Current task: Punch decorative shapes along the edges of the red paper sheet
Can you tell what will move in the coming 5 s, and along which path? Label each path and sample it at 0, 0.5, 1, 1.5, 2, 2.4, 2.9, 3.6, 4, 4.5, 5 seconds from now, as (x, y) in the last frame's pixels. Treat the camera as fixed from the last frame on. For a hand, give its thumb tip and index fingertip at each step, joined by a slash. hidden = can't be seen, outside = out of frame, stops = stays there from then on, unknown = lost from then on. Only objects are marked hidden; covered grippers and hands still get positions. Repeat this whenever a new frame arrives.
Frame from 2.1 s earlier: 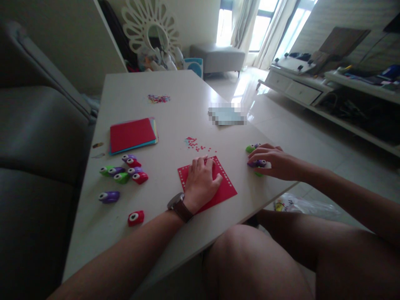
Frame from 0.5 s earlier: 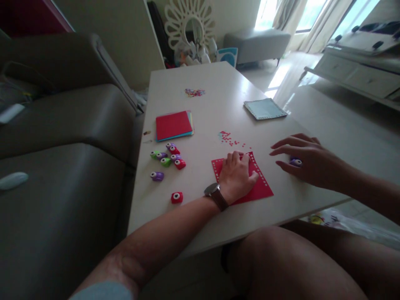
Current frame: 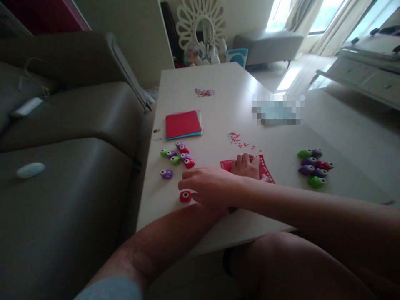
red craft punch: (186, 197) (218, 159) (288, 175) (286, 179) (284, 182) (285, 186) (284, 191) (281, 191) (284, 189) (284, 189) (290, 183)
right hand: (196, 193)/(187, 194) (221, 167)/(213, 162) (283, 180)/(281, 176) (286, 186)/(286, 182) (286, 188)/(289, 186) (284, 192)/(284, 189) (283, 191)/(280, 191) (280, 191)/(280, 191) (278, 191)/(282, 189) (280, 190)/(283, 188) (288, 184)/(286, 180)

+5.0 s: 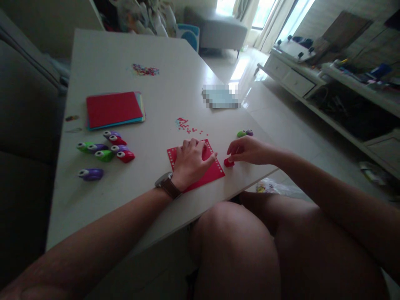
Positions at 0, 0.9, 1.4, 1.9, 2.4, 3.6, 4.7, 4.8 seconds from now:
red craft punch: (229, 162) (236, 155) stops
left hand: (215, 154)/(206, 152) (211, 157)/(205, 153) (211, 157)/(205, 151) (210, 158)/(205, 151) (210, 157)/(205, 150) (208, 157)/(206, 152) stops
right hand: (227, 163)/(227, 159) (236, 159)/(232, 160) (231, 153)/(219, 146) (228, 157)/(221, 155) (232, 154)/(226, 152) (239, 141)/(232, 141) (258, 147)/(251, 146) (258, 148)/(251, 148)

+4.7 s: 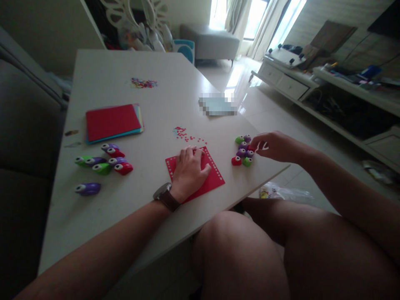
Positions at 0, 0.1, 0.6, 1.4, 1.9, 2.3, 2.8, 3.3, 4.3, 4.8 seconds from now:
purple craft punch: (244, 153) (244, 153) (246, 153) (233, 165) (227, 176) (226, 178) stops
right hand: (257, 152)/(250, 152) (257, 153)/(250, 153) (251, 157)/(251, 156) (236, 167)/(243, 165) (232, 175)/(237, 174) (231, 177)/(235, 177) (228, 181)/(230, 181) (226, 182)/(227, 181) (223, 181)/(229, 176) (224, 180)/(229, 176)

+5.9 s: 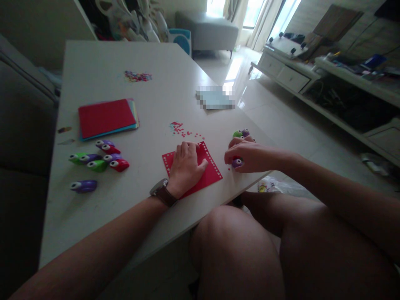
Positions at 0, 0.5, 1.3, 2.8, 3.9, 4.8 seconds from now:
red paper sheet with punched edges: (193, 169) (193, 169) (193, 169) (196, 167) (167, 210) (162, 211)
left hand: (202, 159)/(198, 150) (203, 159)/(199, 150) (203, 158)/(198, 150) (203, 161)/(202, 159) (162, 195)/(154, 185) (79, 191)/(72, 189)
right hand: (238, 166)/(231, 168) (234, 159)/(223, 156) (222, 148)/(211, 143) (230, 134)/(224, 129) (198, 165)/(188, 165) (204, 171)/(200, 173)

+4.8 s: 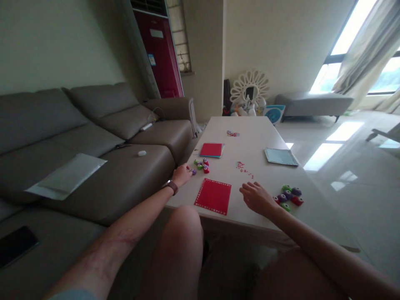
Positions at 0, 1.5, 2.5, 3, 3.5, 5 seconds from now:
green craft punch: (200, 166) (232, 180) (238, 186) (235, 187) (235, 188) (234, 192)
red paper sheet with punched edges: (213, 196) (213, 196) (214, 200) (213, 201) stops
left hand: (192, 173)/(190, 171) (231, 181)/(232, 177) (221, 194)/(224, 184) (222, 189)/(224, 186) (227, 186)/(225, 183) (224, 196)/(223, 192)
right hand: (244, 196)/(241, 196) (233, 185)/(232, 180) (241, 188)/(235, 180) (240, 190)/(233, 186) (237, 190)/(235, 188) (233, 189)/(233, 191)

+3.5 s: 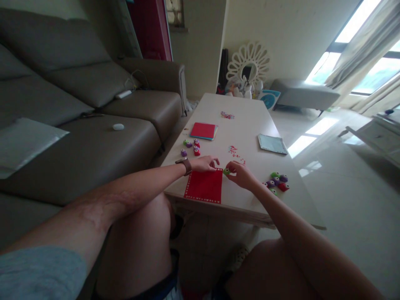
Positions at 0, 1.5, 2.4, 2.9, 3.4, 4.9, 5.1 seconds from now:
green craft punch: (227, 172) (225, 176) (223, 175) (223, 175) (226, 174) (237, 176) (237, 176)
left hand: (218, 170)/(216, 167) (214, 180)/(213, 176) (227, 175)/(216, 175) unknown
right hand: (229, 175)/(227, 173) (224, 173)/(224, 175) (220, 172)/(222, 174) (217, 173)/(222, 173) (223, 172)/(225, 171) (242, 168)/(238, 162) (243, 169)/(240, 167)

